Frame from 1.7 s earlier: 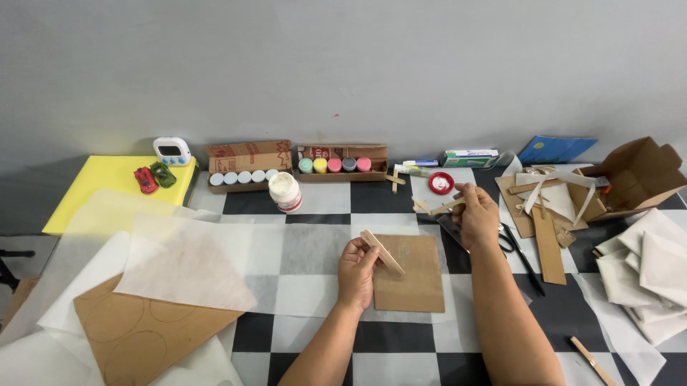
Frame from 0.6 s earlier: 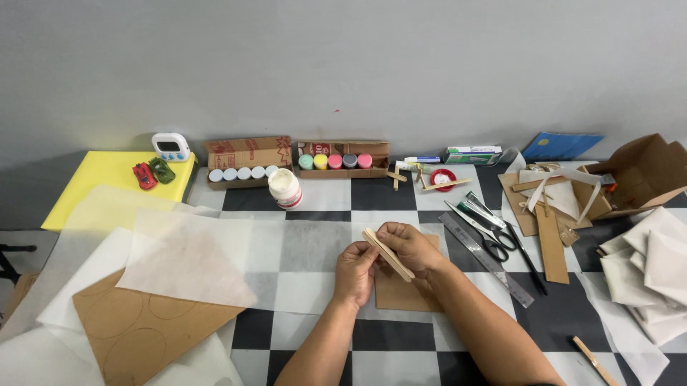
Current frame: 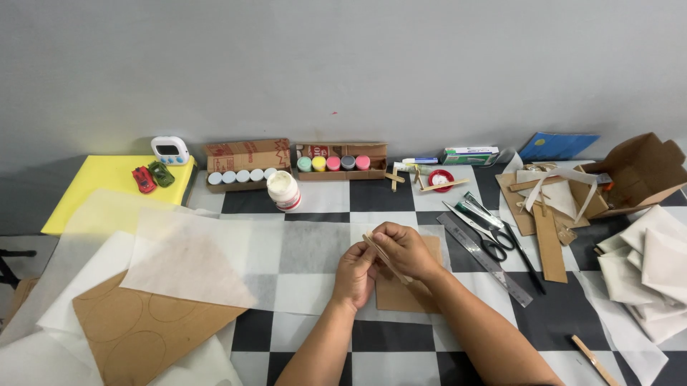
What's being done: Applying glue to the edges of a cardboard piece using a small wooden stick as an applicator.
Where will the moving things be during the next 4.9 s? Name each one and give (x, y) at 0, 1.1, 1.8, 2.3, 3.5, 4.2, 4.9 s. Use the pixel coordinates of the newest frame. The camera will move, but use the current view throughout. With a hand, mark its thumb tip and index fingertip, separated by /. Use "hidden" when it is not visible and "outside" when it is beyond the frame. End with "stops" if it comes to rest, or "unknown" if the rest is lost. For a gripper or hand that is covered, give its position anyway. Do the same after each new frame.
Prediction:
wooden craft stick: (388, 257) (425, 212) (431, 196) stops
wooden craft stick: (384, 261) (376, 237) (381, 246) (385, 220) (398, 205) (305, 166) (466, 231)
left hand: (379, 244)/(379, 249) (361, 243)/(361, 244) (363, 240)/(361, 242) (356, 241)/(358, 231) (406, 305)/(387, 262) (396, 304)/(382, 255) (403, 305)/(390, 263)
right hand: (374, 233)/(369, 241) (452, 195)/(452, 197) (457, 195)/(477, 177) (402, 223)/(397, 222) (417, 193)/(411, 195) (315, 155)/(314, 161) (487, 224)/(490, 219)

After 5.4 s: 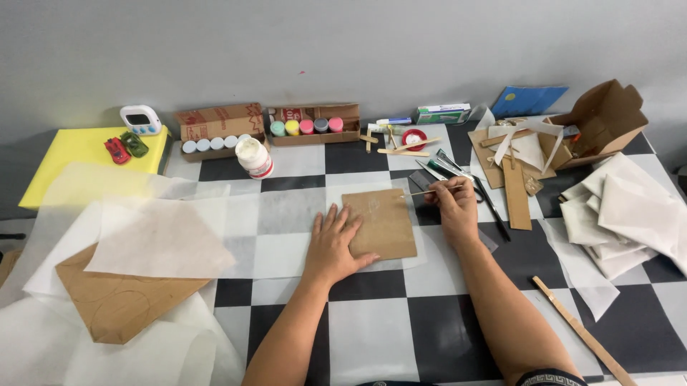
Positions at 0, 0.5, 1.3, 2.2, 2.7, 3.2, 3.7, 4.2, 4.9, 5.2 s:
wooden craft stick: (429, 192) (427, 197) (432, 192) (426, 198) (420, 207) (424, 203) (416, 214) (423, 213) (415, 197) (420, 206)
right hand: (439, 185)/(448, 182) (431, 193)/(437, 193) (443, 189)/(451, 178) (440, 201)/(436, 195) (431, 215)/(424, 206) (436, 218)/(429, 205) (426, 229)/(416, 218) (435, 222)/(425, 214) (428, 206)/(416, 197) (431, 214)/(420, 206)

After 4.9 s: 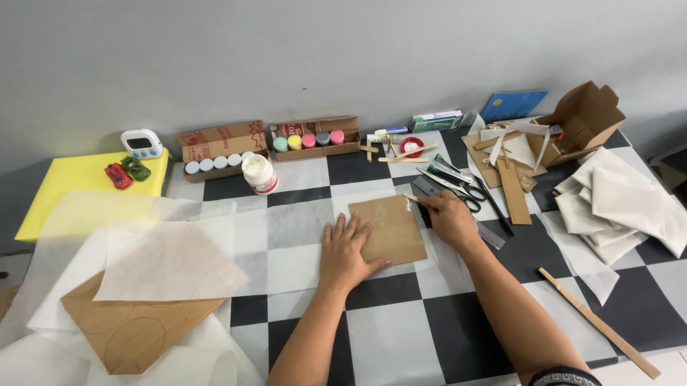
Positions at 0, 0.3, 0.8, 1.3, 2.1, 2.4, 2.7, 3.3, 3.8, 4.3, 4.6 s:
wooden craft stick: (419, 200) (424, 209) (430, 232) (432, 229) (261, 160) (281, 158) (360, 172) (429, 225) (436, 243) (431, 231) (437, 252)
right hand: (432, 209)/(420, 201) (436, 216)/(424, 209) (446, 234)/(433, 230) (447, 229)/(434, 228) (268, 157)/(260, 154) (290, 153)/(292, 144) (375, 168)/(367, 164) (446, 234)/(440, 227) (454, 243)/(444, 241) (445, 233)/(437, 229) (452, 249)/(442, 247)

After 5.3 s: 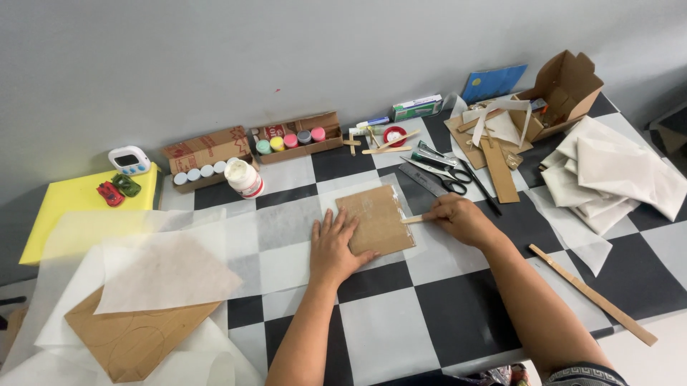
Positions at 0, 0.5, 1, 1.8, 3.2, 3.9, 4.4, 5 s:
wooden craft stick: (419, 219) (408, 192) (409, 203) (410, 204) (422, 228) (404, 188) (405, 192) (421, 233)
right hand: (434, 222)/(424, 218) (423, 197)/(416, 193) (426, 207)/(417, 204) (428, 208)/(417, 204) (437, 232)/(429, 227) (421, 194)/(413, 188) (423, 199)/(415, 193) (439, 239)/(429, 235)

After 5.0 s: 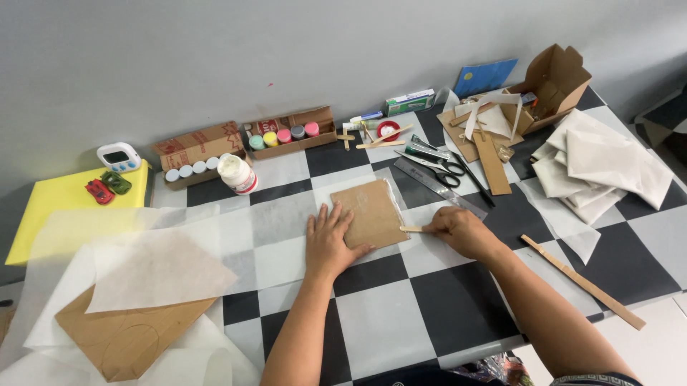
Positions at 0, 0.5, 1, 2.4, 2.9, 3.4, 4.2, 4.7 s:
wooden craft stick: (415, 228) (416, 226) (410, 208) (315, 155) (244, 158) (368, 144) (413, 184) (410, 185)
right hand: (434, 234)/(424, 230) (432, 233)/(426, 228) (425, 215)/(419, 211) (329, 148)/(328, 139) (250, 148)/(243, 142) (383, 134)/(386, 125) (432, 186)/(428, 179) (428, 187)/(420, 180)

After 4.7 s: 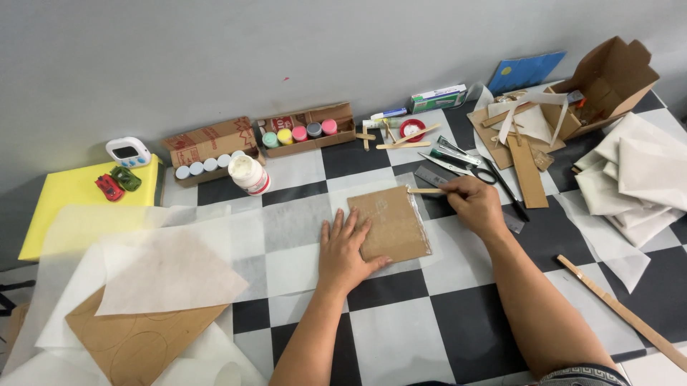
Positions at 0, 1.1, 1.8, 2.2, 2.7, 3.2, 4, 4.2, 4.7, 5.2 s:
wooden craft stick: (429, 191) (427, 195) (430, 180) (299, 162) (259, 151) (374, 176) (392, 190) (371, 194) (393, 181) (405, 187)
right hand: (449, 195)/(441, 187) (447, 203)/(438, 196) (452, 193)/(443, 186) (317, 157)/(309, 148) (272, 141)/(271, 128) (394, 169)/(386, 164) (417, 187)/(403, 185) (394, 193)/(382, 192) (417, 185)/(405, 180) (427, 187)/(416, 185)

